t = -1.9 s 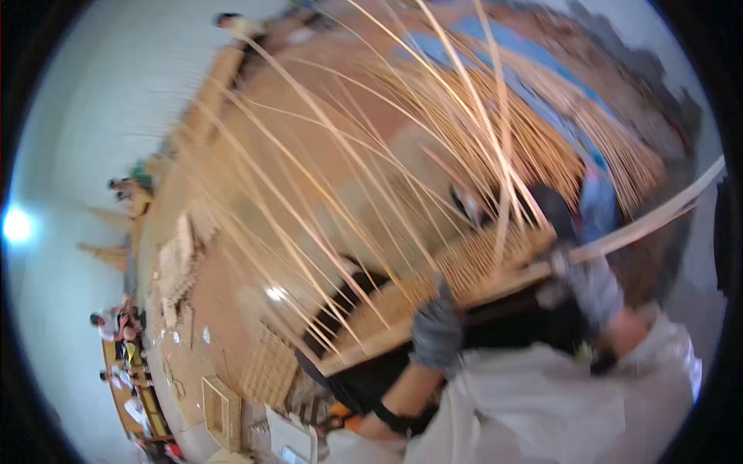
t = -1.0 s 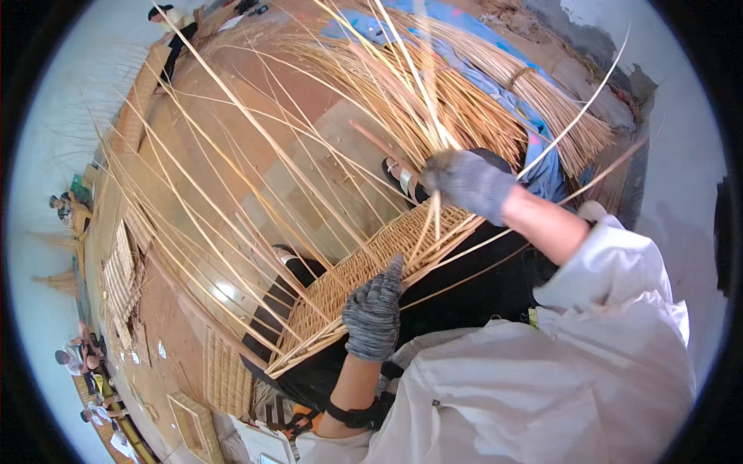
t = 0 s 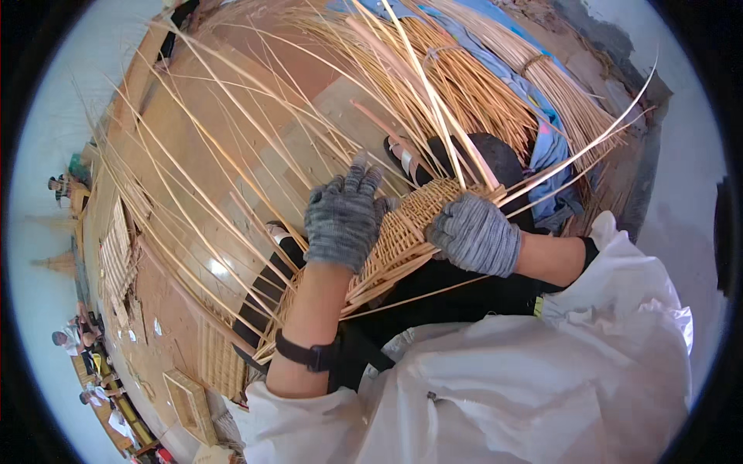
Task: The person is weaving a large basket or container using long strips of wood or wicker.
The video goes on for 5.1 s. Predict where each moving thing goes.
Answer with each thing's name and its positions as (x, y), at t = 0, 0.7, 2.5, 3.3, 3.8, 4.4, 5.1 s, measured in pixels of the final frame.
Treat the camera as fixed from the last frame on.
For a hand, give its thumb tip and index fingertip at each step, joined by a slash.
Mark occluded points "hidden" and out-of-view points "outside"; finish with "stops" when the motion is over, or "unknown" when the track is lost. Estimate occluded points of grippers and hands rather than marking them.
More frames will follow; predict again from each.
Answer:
partly woven wicker basket: (389, 238) (386, 224) (382, 258) (384, 250) (393, 263) (405, 256) (399, 254)
left hand: (388, 196)/(375, 165) (438, 269)/(418, 238) (470, 202)/(454, 197) (475, 225)/(430, 190) (464, 228)/(452, 203) (477, 227)/(466, 205) (463, 231)/(448, 215)
right hand: (444, 252)/(436, 232) (525, 204)/(509, 192) (547, 146)/(543, 138) (504, 205)/(482, 110) (487, 187)/(471, 148) (464, 187)/(460, 175) (457, 198)/(460, 198)

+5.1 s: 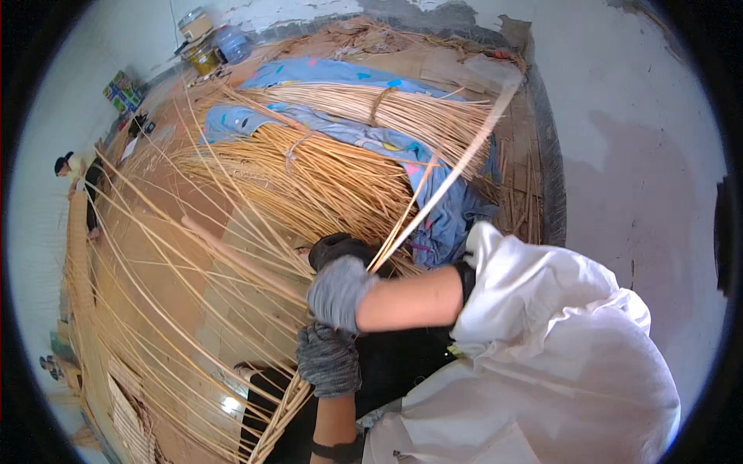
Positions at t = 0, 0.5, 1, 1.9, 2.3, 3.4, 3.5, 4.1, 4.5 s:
partly woven wicker basket: (296, 371) (314, 335) (321, 332) (283, 389) (288, 389) (279, 388) (280, 389) (282, 391) (287, 396)
long pale wicker strip: hidden hidden (428, 182) (578, 317) (518, 178) (443, 224) (443, 231) (397, 212) (385, 158)
left hand: (348, 323)/(326, 319) (345, 335)/(324, 336) (357, 343)/(330, 333) (461, 366)/(443, 356) (369, 302)/(354, 294) (408, 327)/(399, 308) (409, 328)/(401, 309) (382, 297)/(339, 282) (354, 249)/(355, 265)
right hand: (324, 303)/(330, 298) (393, 320)/(383, 309) (461, 182)/(462, 178) (660, 135)/(652, 130) (479, 221)/(479, 221) (434, 229)/(431, 229) (437, 234)/(432, 232) (370, 270)/(355, 255) (379, 223)/(386, 219)

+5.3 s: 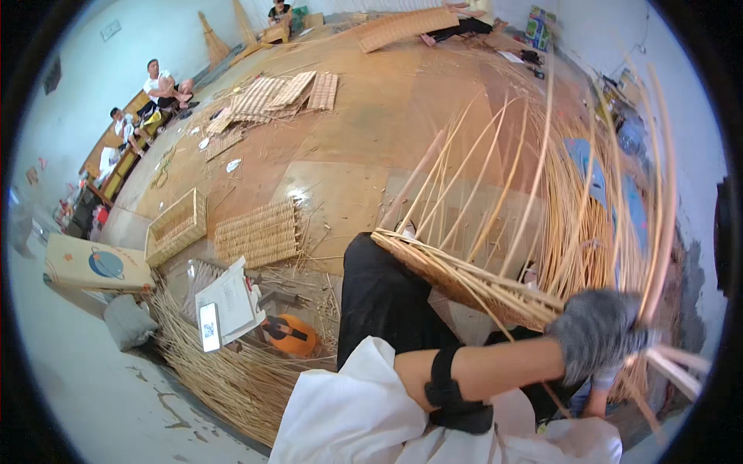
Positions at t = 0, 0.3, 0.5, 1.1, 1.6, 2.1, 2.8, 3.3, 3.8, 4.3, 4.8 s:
partly woven wicker basket: (476, 284) (503, 288) (492, 293) (467, 289) (449, 275) (497, 287) (498, 296) (510, 302) (513, 304) (515, 308) (505, 302)
long pale wicker strip: (679, 360) (627, 422) (570, 407) (569, 347) (525, 363) (533, 386) (586, 298) (569, 327) (569, 328) (597, 338) (505, 100)
left hand: (646, 337)/(627, 325) (569, 382)/(578, 348) (483, 337)/(491, 321) (464, 305)/(473, 292) (460, 291)/(463, 272) (459, 242)/(475, 267) (472, 318)/(467, 308) (476, 312)/(470, 304) (480, 311)/(473, 302) (476, 313)/(467, 304) (462, 314)/(450, 314)
right hand: (603, 329)/(613, 319) (609, 340)/(609, 332) (562, 340)/(566, 332) (538, 324)/(540, 294) (479, 357)/(456, 334) (472, 356)/(468, 348) (502, 308)/(496, 316) (501, 322)/(496, 316) (499, 315)/(491, 316) (505, 317)/(492, 316) (493, 283)/(496, 257)

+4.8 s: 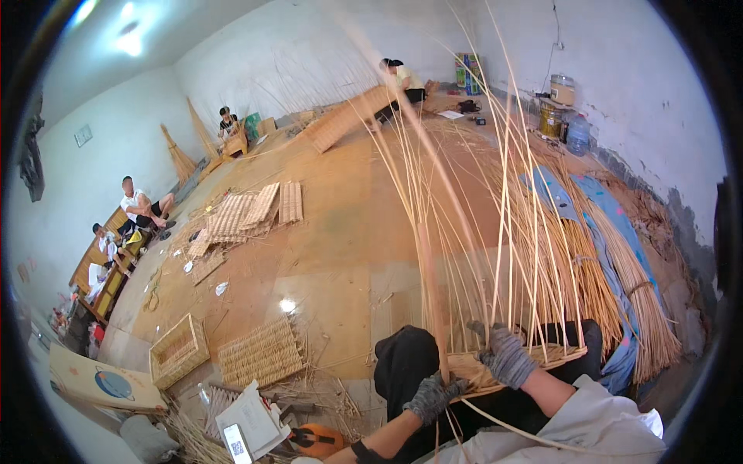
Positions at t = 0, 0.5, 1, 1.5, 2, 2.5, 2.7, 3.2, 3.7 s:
partly woven wicker basket: (499, 362) (502, 359) (484, 356) (501, 362) (489, 370) (496, 365) (495, 364) (506, 360) (493, 362)
long pale wicker strip: (447, 186) (537, 240) (563, 285) (582, 309) (596, 376) (605, 370) (613, 364) (600, 312) (594, 328)
left hand: (463, 385)/(453, 388) (472, 361)/(461, 363) (453, 359)/(446, 363) (454, 371)/(445, 370) (438, 389)/(436, 389) (437, 425)/(450, 390) (435, 421)/(446, 395) (443, 399)/(440, 395) (440, 402)/(438, 393)
right hand: (481, 353)/(478, 330) (498, 316)/(493, 318) (476, 361)/(481, 357) (470, 384)/(477, 371) (470, 409)/(477, 394) (475, 413)/(478, 390) (475, 409)/(476, 386) (433, 349)/(428, 352) (526, 393)/(529, 408)

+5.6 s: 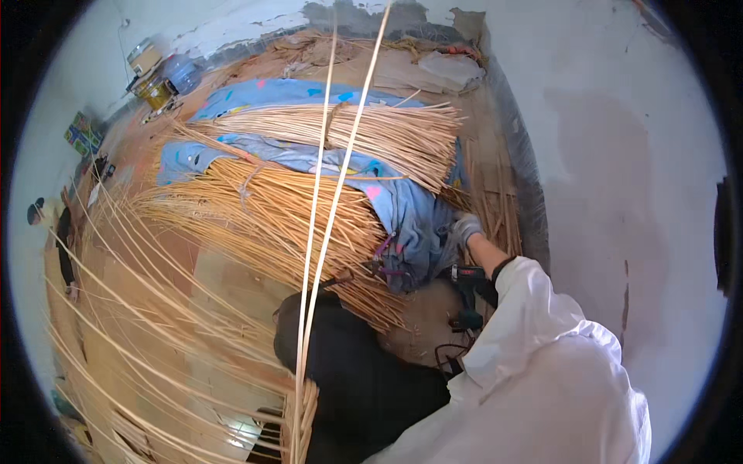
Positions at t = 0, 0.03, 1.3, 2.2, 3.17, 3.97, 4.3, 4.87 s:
partly woven wicker basket: (300, 418) (299, 416) (296, 421) (293, 424) outside outside outside outside
long pale wicker strip: hidden hidden hidden (429, 224) (212, 375) hidden hidden hidden
left hand: (281, 430)/(268, 423) (282, 424)/(268, 417) (274, 418)/(262, 412) (277, 449)/(267, 437) outside outside outside outside
right hand: (448, 226)/(449, 223) (458, 216)/(459, 213) (451, 177)/(452, 177) (462, 236)/(461, 240) (234, 413)/(240, 430) outside outside outside

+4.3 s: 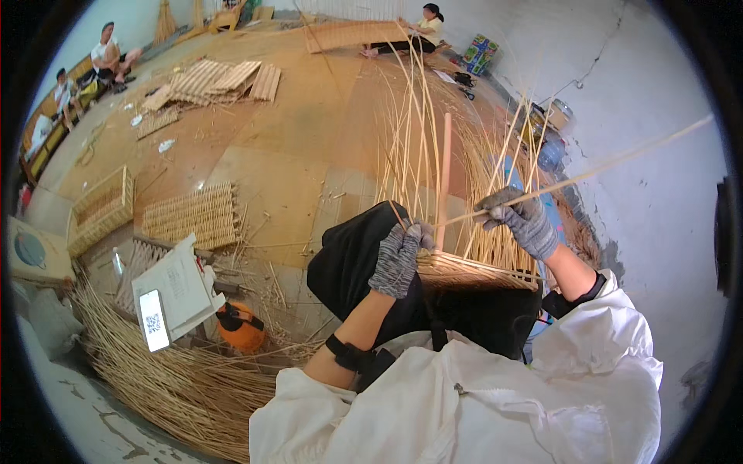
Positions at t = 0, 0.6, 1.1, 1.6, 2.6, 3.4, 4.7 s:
partly woven wicker basket: (470, 269) (463, 271) (451, 264) (434, 235) (465, 243) (478, 244) (468, 254)
long pale wicker strip: (569, 182) (566, 273) (476, 329) (483, 287) (518, 271) (531, 264) (554, 274)
left hand: (418, 229)/(429, 231) (443, 341)/(456, 329) (457, 344)/(451, 312) (416, 289)/(428, 263) (423, 287)/(423, 275) (435, 292)/(420, 274) (439, 287)/(421, 273)
right hand: (492, 211)/(485, 209) (487, 287)/(483, 277) (469, 317)/(450, 304) (454, 289)/(449, 283) (456, 281)/(448, 283) (470, 269)/(461, 244) (473, 292)/(475, 265)

